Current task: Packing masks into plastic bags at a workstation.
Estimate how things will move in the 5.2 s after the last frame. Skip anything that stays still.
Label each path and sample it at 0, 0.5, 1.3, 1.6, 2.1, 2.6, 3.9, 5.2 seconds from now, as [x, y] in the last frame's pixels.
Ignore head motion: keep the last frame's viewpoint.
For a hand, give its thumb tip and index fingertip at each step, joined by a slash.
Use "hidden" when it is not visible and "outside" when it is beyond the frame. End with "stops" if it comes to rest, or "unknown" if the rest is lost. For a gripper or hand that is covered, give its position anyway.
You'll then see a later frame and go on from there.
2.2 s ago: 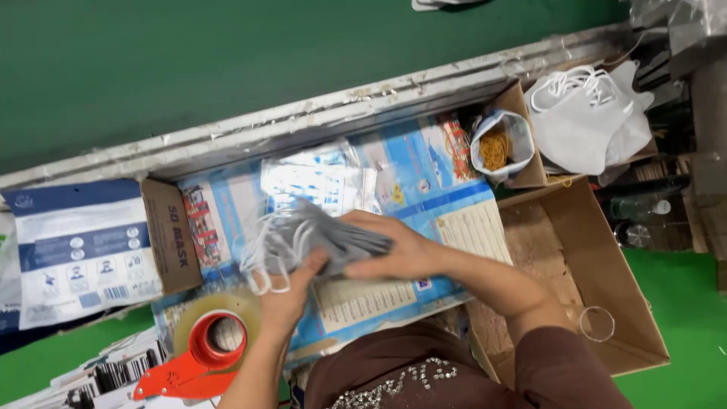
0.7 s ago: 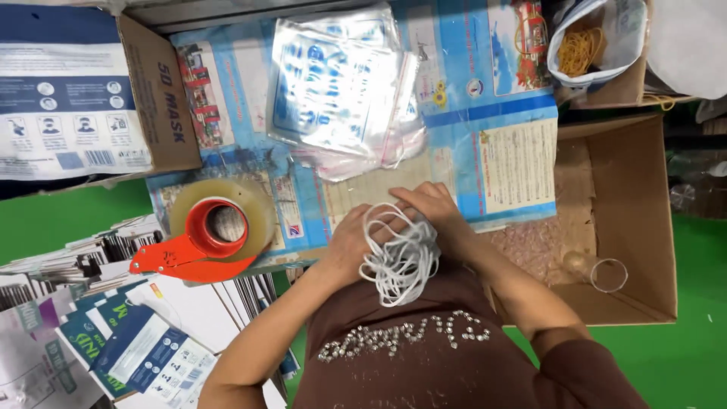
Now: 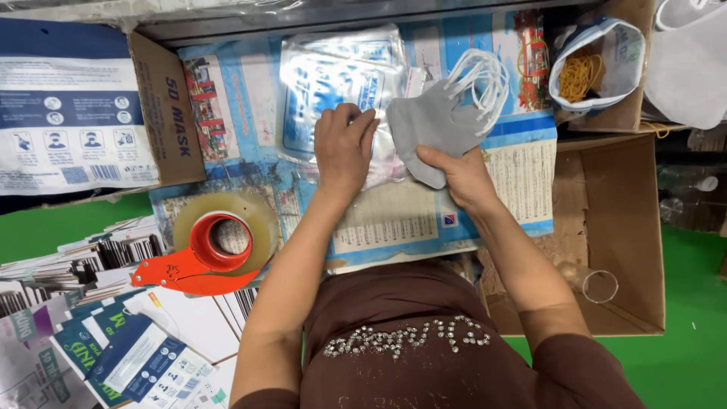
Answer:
stack of gray masks: [441, 123] [441, 157] [415, 231] [412, 229] [412, 246] [415, 238] [428, 283] outside
clear plastic bag: [335, 102] [333, 129] [409, 236] [414, 233] [413, 244] [419, 235] [427, 281] outside
left hand: [376, 123]/[370, 109] [384, 178]/[382, 166] [435, 276]/[436, 223] [423, 242]/[423, 205] [414, 222]/[413, 189] [410, 222]/[401, 166] [359, 244]/[372, 248] [298, 178]/[300, 162]
right hand: [422, 149]/[429, 120] [424, 182]/[421, 157] [427, 255]/[414, 240] [433, 223]/[431, 216] [427, 201]/[430, 181] [453, 175]/[461, 165] [481, 228]/[474, 232] outside

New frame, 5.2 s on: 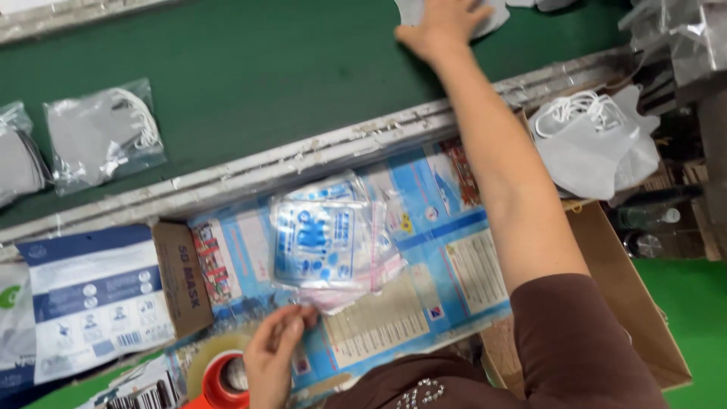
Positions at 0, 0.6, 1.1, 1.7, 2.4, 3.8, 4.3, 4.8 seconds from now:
stack of gray masks: [452, 14] [374, 103] [389, 333] [504, 316] [394, 377] [417, 256] [411, 260] [414, 330]
clear plastic bag: [321, 241] [321, 241] [321, 241] [321, 241] [321, 241] [314, 250] [318, 251] [361, 314]
left hand: [299, 325]/[299, 309] [335, 319]/[319, 286] [383, 364]/[358, 321] [316, 387]/[360, 343] [390, 379]/[387, 346] [359, 298]/[351, 280] [343, 283]/[338, 280] [371, 368]/[348, 340]
right hand: [401, 36]/outside [412, 148]/[398, 114] [425, 370]/[409, 302] [423, 356]/[411, 325] [399, 361]/[395, 325] [398, 295]/[394, 276] [401, 292]/[396, 271] [401, 339]/[395, 332]

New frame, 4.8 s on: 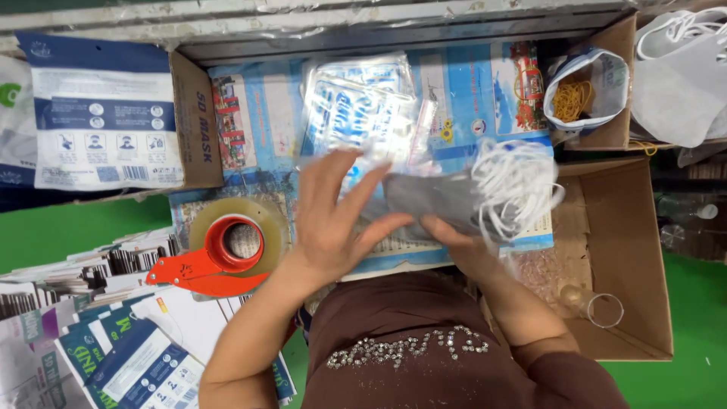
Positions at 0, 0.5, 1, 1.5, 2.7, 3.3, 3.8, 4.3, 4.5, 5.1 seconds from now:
stack of gray masks: [454, 199] [428, 224] [428, 228] [425, 248] [450, 260] [434, 276] [363, 70] outside stops
clear plastic bag: [381, 193] [417, 228] [428, 223] [425, 243] [453, 252] [434, 276] [358, 67] outside stops
stack of gray masks: hidden hidden hidden hidden hidden hidden hidden outside outside [380, 130]
left hand: [408, 210]/[393, 169] [433, 256]/[428, 196] [422, 223]/[413, 209] [424, 218]/[420, 176] [427, 226]/[440, 207] [372, 252]/[384, 253] [294, 94]/[286, 76] [324, 118]/[326, 104] [320, 143]/[323, 132] [367, 143]/[357, 109]
right hand: [425, 217]/[423, 205] [415, 247]/[405, 218] [465, 199]/[469, 190] [429, 185]/[431, 161] [488, 245]/[480, 214] [476, 233]/[470, 233] [514, 92]/[517, 70] outside outside [419, 157]/[407, 98]

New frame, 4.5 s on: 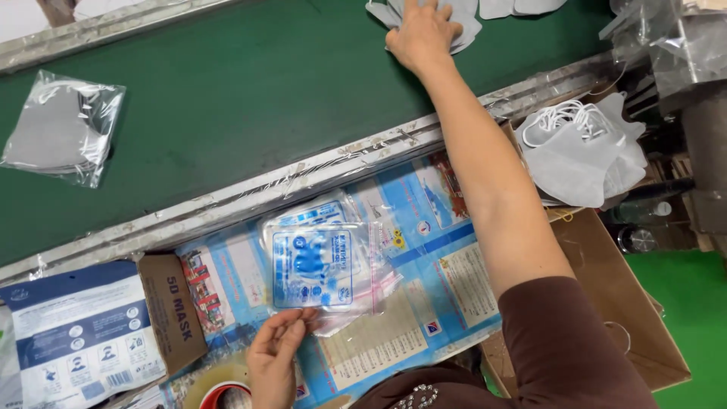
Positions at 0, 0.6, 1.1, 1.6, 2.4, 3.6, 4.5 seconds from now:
stack of gray masks: [426, 19] [344, 317] outside [402, 405] [400, 372] [403, 282] [429, 346]
clear plastic bag: [321, 265] [321, 265] [321, 265] [321, 265] [321, 265] [315, 293] [350, 369]
left hand: [298, 326]/[299, 313] [338, 325]/[321, 297] outside/[371, 368] outside/[385, 378] outside/[394, 387] [358, 304]/[349, 295] [377, 403]/[344, 369]
right hand: [394, 41]/outside [382, 338]/[356, 290] outside/[401, 381] [412, 408]/[401, 354] [419, 401]/[412, 364] [394, 312]/[392, 290] [409, 376]/[403, 341]

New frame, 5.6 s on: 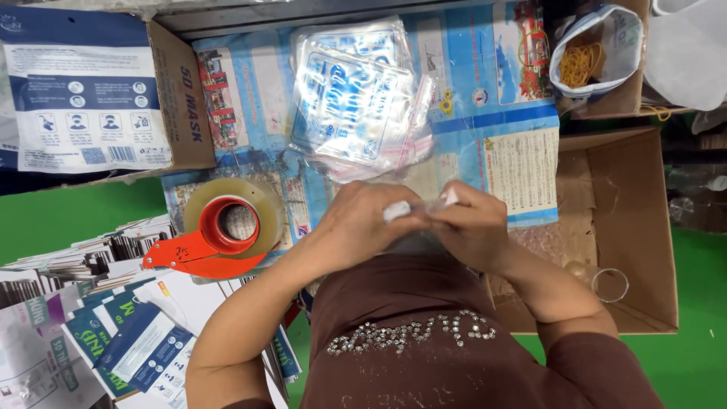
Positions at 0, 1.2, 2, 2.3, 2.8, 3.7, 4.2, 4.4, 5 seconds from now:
stack of gray masks: [415, 225] [415, 225] [425, 229] [424, 255] [428, 275] outside stops
clear plastic bag: [415, 222] [412, 217] [426, 221] [427, 243] [426, 272] outside stops
stack of gray masks: hidden hidden hidden hidden hidden outside outside outside [394, 202]
left hand: [422, 225]/[418, 206] [404, 207]/[393, 148] [402, 195]/[417, 181] [399, 206]/[418, 191] [364, 240]/[379, 245] [236, 16]/outside [293, 143]/[293, 129] [309, 122]/[291, 87] [389, 217]/[388, 177]
right hand: [432, 215]/[431, 211] [414, 165]/[409, 137] [553, 231]/[559, 219] [475, 218]/[468, 195] [490, 223]/[479, 229] outside outside outside [407, 212]/[412, 163]

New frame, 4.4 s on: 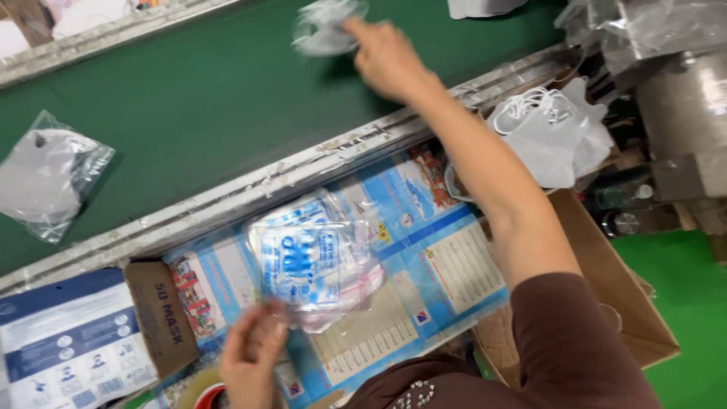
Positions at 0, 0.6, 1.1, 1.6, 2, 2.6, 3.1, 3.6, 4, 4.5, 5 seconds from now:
stack of gray masks: [332, 27] [375, 377] [382, 381] [377, 392] outside outside [384, 269] [402, 303] [416, 352] [408, 394] [391, 392]
clear plastic bag: [309, 264] [309, 264] [309, 264] [309, 264] [309, 264] [309, 264] [297, 266] [306, 288] [365, 336] [410, 359] [401, 339]
left hand: [279, 331]/[256, 306] [377, 384]/[363, 345] outside/[373, 387] [383, 400]/[373, 376] outside/[387, 389] outside/[405, 390] [337, 296]/[327, 287] [346, 349]/[342, 342] [380, 405]/[360, 384] outside/[391, 390] [383, 385]/[369, 372]
right hand: [364, 56]/[349, 32] [391, 376]/[378, 329] [408, 408]/[399, 355] [387, 386]/[378, 357] [398, 388]/[388, 369] [402, 386]/[384, 344] [379, 291]/[376, 277] [398, 322]/[388, 297] [419, 360]/[416, 355] [411, 408]/[395, 381] [431, 345]/[433, 334]

